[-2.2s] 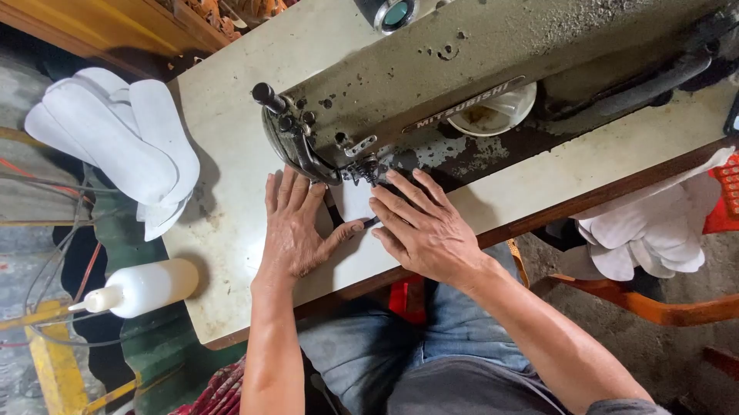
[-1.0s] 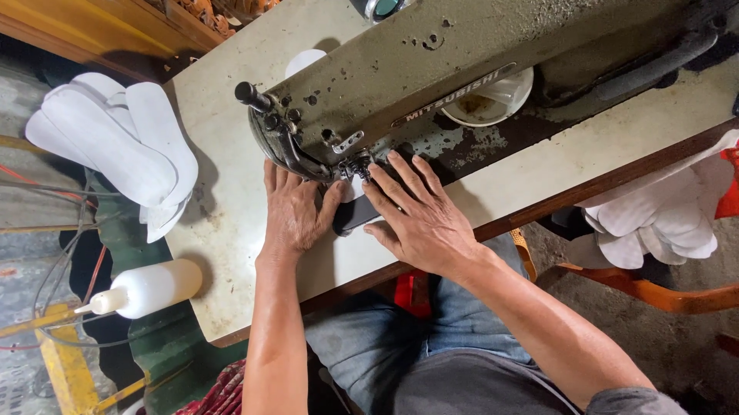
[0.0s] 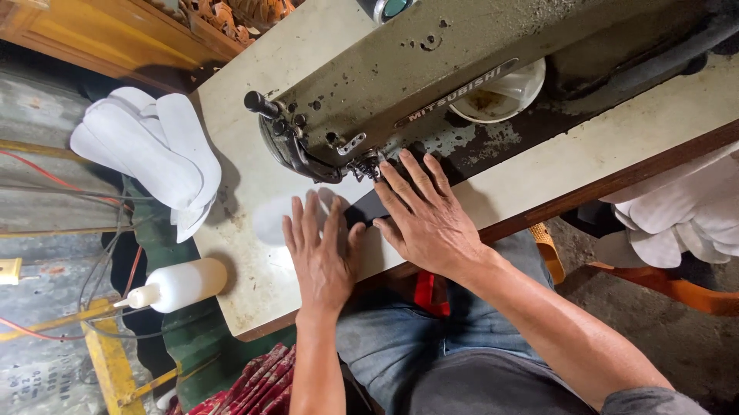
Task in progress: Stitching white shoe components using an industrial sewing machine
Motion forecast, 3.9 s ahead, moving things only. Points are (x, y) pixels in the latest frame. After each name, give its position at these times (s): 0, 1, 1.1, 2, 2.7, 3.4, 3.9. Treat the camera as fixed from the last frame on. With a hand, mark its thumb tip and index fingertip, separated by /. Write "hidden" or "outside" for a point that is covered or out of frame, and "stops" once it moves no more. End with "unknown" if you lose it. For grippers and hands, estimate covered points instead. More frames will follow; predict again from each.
white fabric insole: (303, 212) (377, 210) (374, 211) (385, 202) (365, 200) (354, 195) (347, 193)
left hand: (364, 225)/(339, 201) (423, 290)/(405, 262) (415, 288)/(396, 263) (413, 281)/(386, 247) (388, 270)/(363, 239) (375, 257)/(349, 226) (373, 251)/(345, 221)

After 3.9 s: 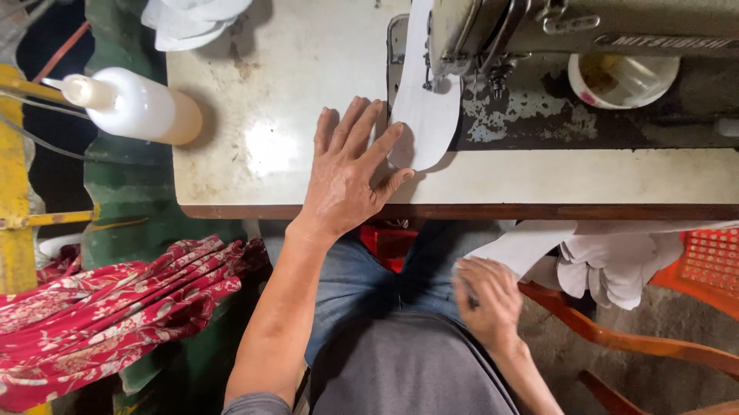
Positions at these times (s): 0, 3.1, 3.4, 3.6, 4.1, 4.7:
white fabric insole: (423, 92) hidden (419, 89) (420, 106) (413, 107) (412, 105)
white fabric insole: (516, 250) (511, 155) (469, 215) (470, 236) (439, 223) (430, 204)
right hand: (462, 279)/(463, 274) (497, 218)/(489, 179) (497, 229)/(486, 185) (503, 208)/(489, 186) (461, 185)/(444, 175) (452, 171)/(438, 163)

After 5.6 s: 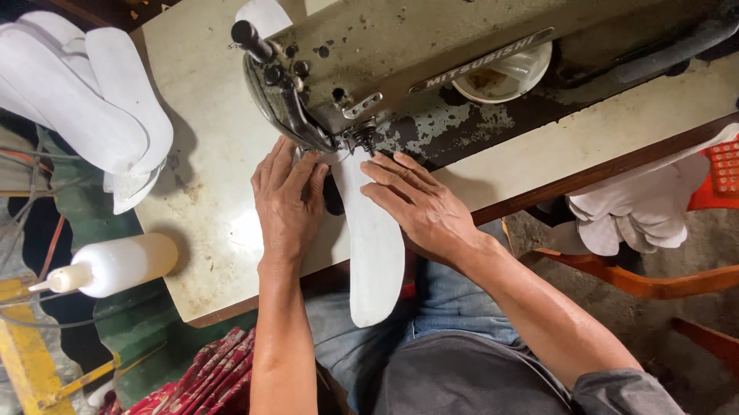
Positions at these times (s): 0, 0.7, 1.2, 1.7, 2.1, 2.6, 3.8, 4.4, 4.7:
white fabric insole: (266, 17) (255, 21) (220, 37) (235, 83) (117, 80) (144, 97) stops
white fabric insole: (373, 236) (368, 228) (364, 223) (359, 220) (355, 213) (357, 206) (354, 193) (352, 186) (350, 182)
left hand: (323, 166)/(319, 156) (319, 161)/(315, 158) (284, 156)/(284, 151) (292, 165)/(268, 152) (167, 161)/(137, 150) (354, 261)/(337, 220) (377, 265)/(346, 228) (372, 256)/(343, 222) (373, 250)/(342, 216)
right hand: (377, 196)/(369, 195) (402, 198)/(362, 184) (399, 196)/(373, 186) (401, 203)/(371, 189) (405, 209)/(369, 196) (385, 208)/(366, 188) (391, 199)/(372, 189) stops

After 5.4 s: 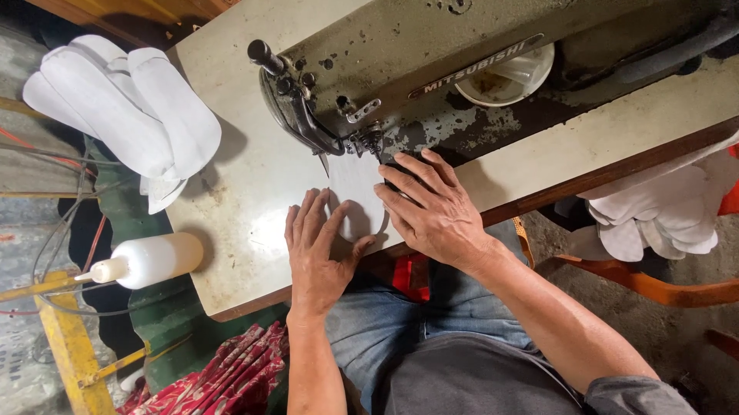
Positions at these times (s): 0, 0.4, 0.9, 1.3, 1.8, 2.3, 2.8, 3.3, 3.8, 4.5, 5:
white fabric insole: (354, 178) (353, 174) (352, 171) (352, 170) (352, 168) (350, 169) (350, 169) (307, 121) (300, 130) (292, 154) (302, 183)
left hand: (377, 236)/(347, 203) (376, 230)/(346, 198) (373, 223)/(343, 191) (372, 216)/(344, 184) (373, 207)/(342, 175) (374, 200)/(339, 170) (361, 192)/(332, 155) (354, 187)/(336, 153) (345, 181)/(334, 153) (349, 195)/(323, 169) (353, 201)/(321, 181)
right hand: (387, 201)/(376, 191) (385, 202)/(374, 192) (383, 203)/(371, 192) (382, 204)/(370, 191) (380, 204)/(369, 191) (378, 204)/(371, 192) (373, 206)/(369, 185) (358, 206)/(363, 181) (356, 211)/(360, 177) (365, 217)/(369, 175) (366, 215)/(370, 173)

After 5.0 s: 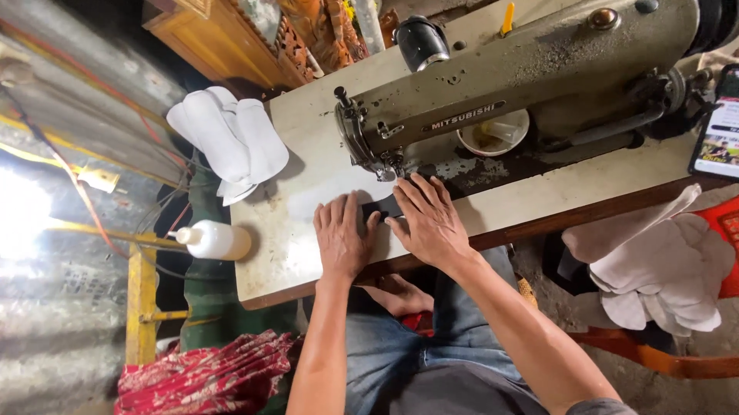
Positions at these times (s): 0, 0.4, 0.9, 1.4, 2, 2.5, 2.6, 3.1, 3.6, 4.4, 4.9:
white fabric insole: (344, 193) (363, 204) (378, 212) (382, 211) (383, 201) (385, 196) (385, 195) (384, 192) (381, 189) stops
left hand: (379, 215)/(357, 197) (383, 237)/(373, 208) (398, 265)/(394, 245) (396, 265)/(385, 236) (408, 250)/(389, 224) (408, 242)/(384, 210) (405, 241)/(382, 208) (396, 233)/(377, 198) (390, 226)/(373, 190) (385, 210)/(370, 181) (383, 203)/(368, 174)
right hand: (388, 222)/(395, 191) (389, 218)/(395, 190) (397, 209)/(397, 188) (404, 207)/(398, 192) (412, 208)/(401, 198) (411, 206)/(401, 195) (412, 206)/(401, 195) (408, 204)/(400, 193) (402, 204)/(398, 194) (397, 207)/(397, 194) (397, 208)/(396, 194)

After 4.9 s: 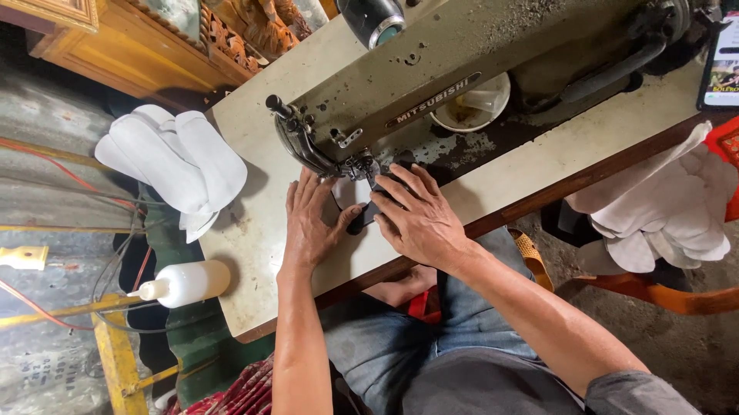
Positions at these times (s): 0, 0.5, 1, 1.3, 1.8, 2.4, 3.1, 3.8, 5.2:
white fabric insole: (351, 191) (350, 189) (351, 187) (298, 177) (305, 213) (344, 224) (359, 233) (361, 221) (350, 198)
left hand: (360, 209)/(337, 177) (357, 203)/(338, 172) (358, 203)/(337, 174) (362, 213)/(338, 186) (361, 224)/(339, 204) (364, 262)/(344, 236) (373, 297)/(362, 279) (382, 278)/(364, 255) (367, 248)/(354, 223)
right hand: (376, 216)/(372, 199) (370, 221)/(369, 194) (367, 225)/(365, 191) (366, 225)/(365, 192) (369, 223)/(367, 194) (373, 223)/(370, 194) (379, 215)/(372, 198) (386, 213)/(375, 198) (390, 213)/(386, 193)

